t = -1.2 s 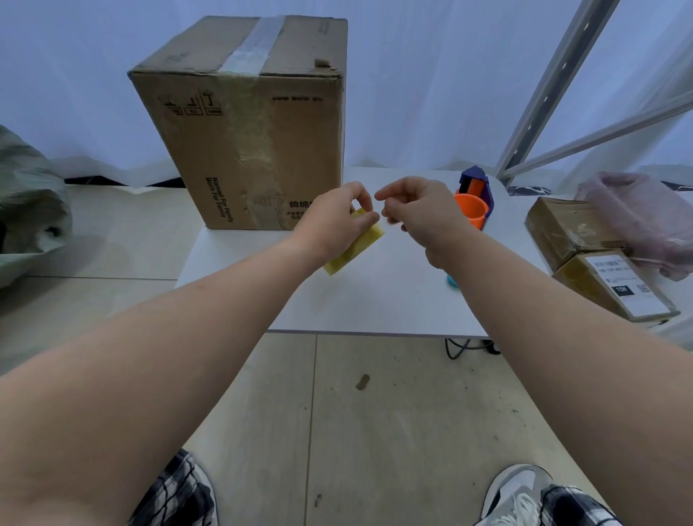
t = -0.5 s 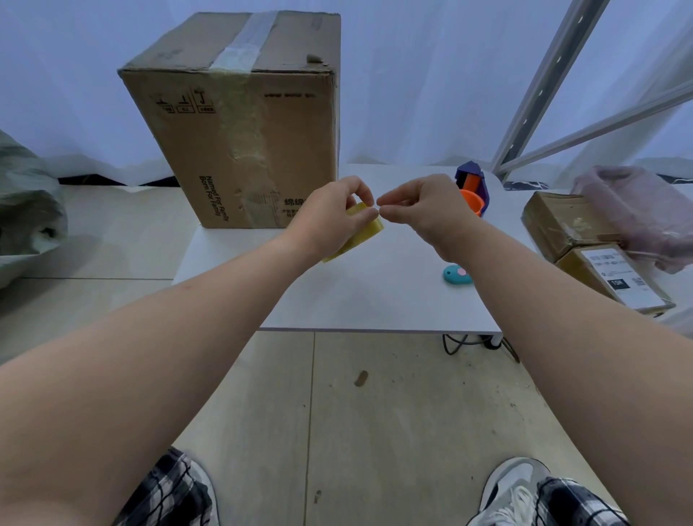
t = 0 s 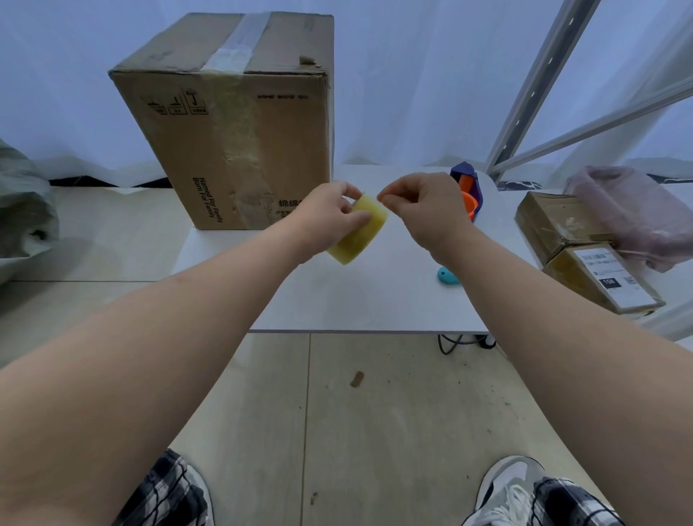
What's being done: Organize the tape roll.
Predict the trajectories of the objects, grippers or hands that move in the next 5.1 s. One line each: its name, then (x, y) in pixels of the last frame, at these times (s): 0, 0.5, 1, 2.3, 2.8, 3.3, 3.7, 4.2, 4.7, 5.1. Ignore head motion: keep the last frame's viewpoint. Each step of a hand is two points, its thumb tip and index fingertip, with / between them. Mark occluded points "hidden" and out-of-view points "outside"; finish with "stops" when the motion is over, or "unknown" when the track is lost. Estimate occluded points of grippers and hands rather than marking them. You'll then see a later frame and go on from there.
yellow tape roll: (357, 230) (349, 227) (355, 233) (368, 227) (371, 218) (390, 193) (383, 193) (366, 188) stops
small teal box cutter: (448, 275) (448, 275) (448, 275) (448, 275) (448, 275) (448, 275) (448, 275) (448, 275) (448, 275) (462, 277)
left hand: (375, 208)/(363, 192) (363, 211)/(353, 189) (372, 215)/(361, 194) (372, 222)/(383, 185) (379, 213)/(365, 221) (400, 193)/(390, 192) (395, 193)/(385, 194) (385, 201)/(375, 197) (422, 213)/(412, 195) (458, 285)/(472, 259)
right hand: (391, 194)/(381, 195) (386, 193)/(378, 196) (389, 199)/(381, 185) (388, 202)/(389, 200) (396, 195)/(393, 199) (422, 177)/(422, 187) (408, 188)/(409, 184) (425, 211)/(439, 201) (456, 218)/(461, 202) (496, 248)/(497, 232)

